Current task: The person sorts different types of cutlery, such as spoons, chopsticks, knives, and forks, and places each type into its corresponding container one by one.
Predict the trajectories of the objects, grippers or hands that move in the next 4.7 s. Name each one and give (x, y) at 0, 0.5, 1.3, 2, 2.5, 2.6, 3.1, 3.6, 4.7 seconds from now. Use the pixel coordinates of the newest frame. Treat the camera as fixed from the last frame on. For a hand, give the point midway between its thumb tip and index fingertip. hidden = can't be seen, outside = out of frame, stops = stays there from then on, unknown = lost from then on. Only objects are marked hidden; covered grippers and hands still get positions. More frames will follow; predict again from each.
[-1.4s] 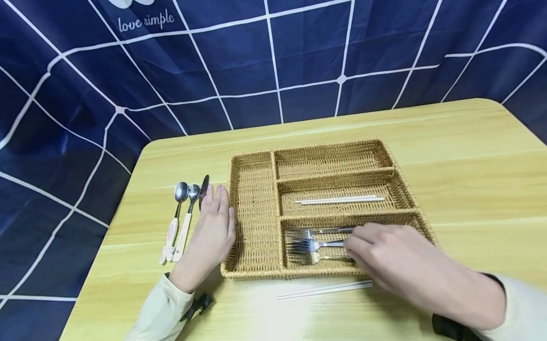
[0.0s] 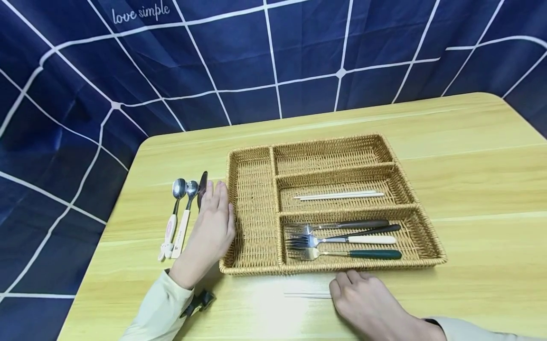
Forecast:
white chopstick: (330, 295) (328, 293) (324, 290) (329, 267) (328, 191) (328, 183) (330, 179) (331, 188) (329, 192)
right hand: (357, 296) (359, 299) (355, 297) (366, 265) (367, 195) (364, 188) (355, 184) (360, 186) (372, 214)

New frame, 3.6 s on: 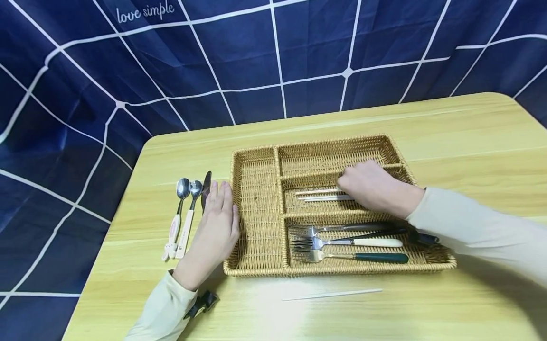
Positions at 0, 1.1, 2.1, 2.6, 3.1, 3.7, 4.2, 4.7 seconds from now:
white chopstick: (333, 295) (333, 295) (333, 298) (337, 308) (346, 209) (339, 188) (336, 184) (338, 190)
right hand: (366, 188) (380, 217) (335, 311) (342, 312) (366, 213) (365, 187) (352, 181) (349, 190)

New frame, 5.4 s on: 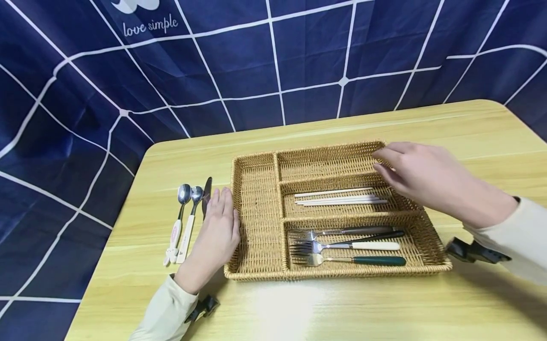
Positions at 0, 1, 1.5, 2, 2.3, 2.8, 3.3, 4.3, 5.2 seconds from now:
spoon with pink character handle: (178, 224) (178, 224) (178, 224) (178, 224) (179, 223) (179, 223) (173, 214) (247, 179) (324, 160)
right hand: (384, 165) (411, 177) (407, 186) (411, 185) (412, 185) (411, 184) stops

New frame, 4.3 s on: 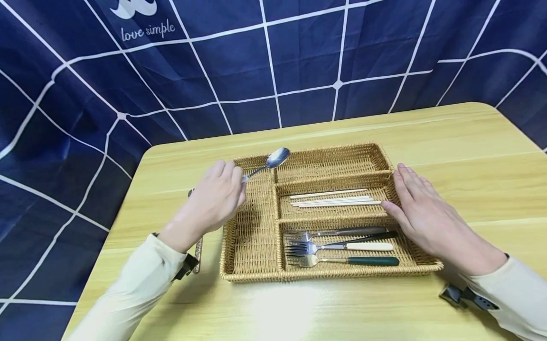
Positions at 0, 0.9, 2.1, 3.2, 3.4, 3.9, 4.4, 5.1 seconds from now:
spoon with pink character handle: (242, 181) (318, 162) (323, 176) stops
left hand: (247, 184) (321, 162) (330, 166) (298, 152) (265, 154) (218, 180) (191, 202) (191, 220)

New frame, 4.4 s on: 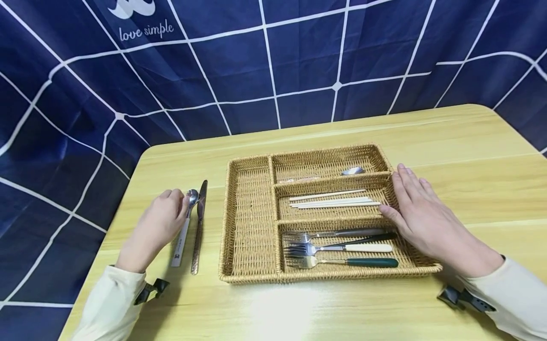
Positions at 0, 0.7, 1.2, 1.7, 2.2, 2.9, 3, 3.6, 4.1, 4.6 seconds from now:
spoon with white handle: (185, 228) (184, 227) (180, 226) (188, 208) (226, 181) (263, 170) (264, 170) (270, 167) (280, 162) (287, 160)
left hand: (190, 203) (190, 222) (189, 221) (196, 202) (238, 176) (277, 165) (278, 164) (287, 162) (298, 159) (306, 158)

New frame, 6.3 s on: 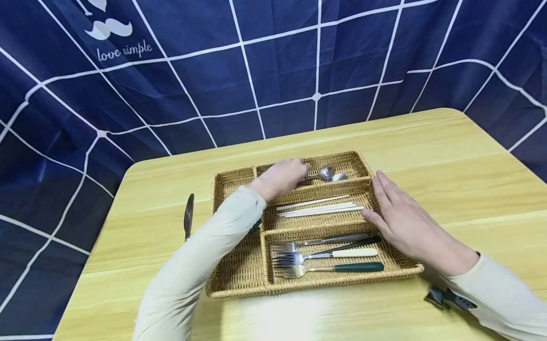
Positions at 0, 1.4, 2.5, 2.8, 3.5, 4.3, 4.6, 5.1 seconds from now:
metal table knife: (188, 221) (188, 221) (188, 221) (181, 250) (181, 252) (179, 248) (177, 244) (181, 231)
left hand: (311, 177) (214, 187) (182, 240) (187, 243) (193, 244) (191, 242) (191, 236) (195, 224)

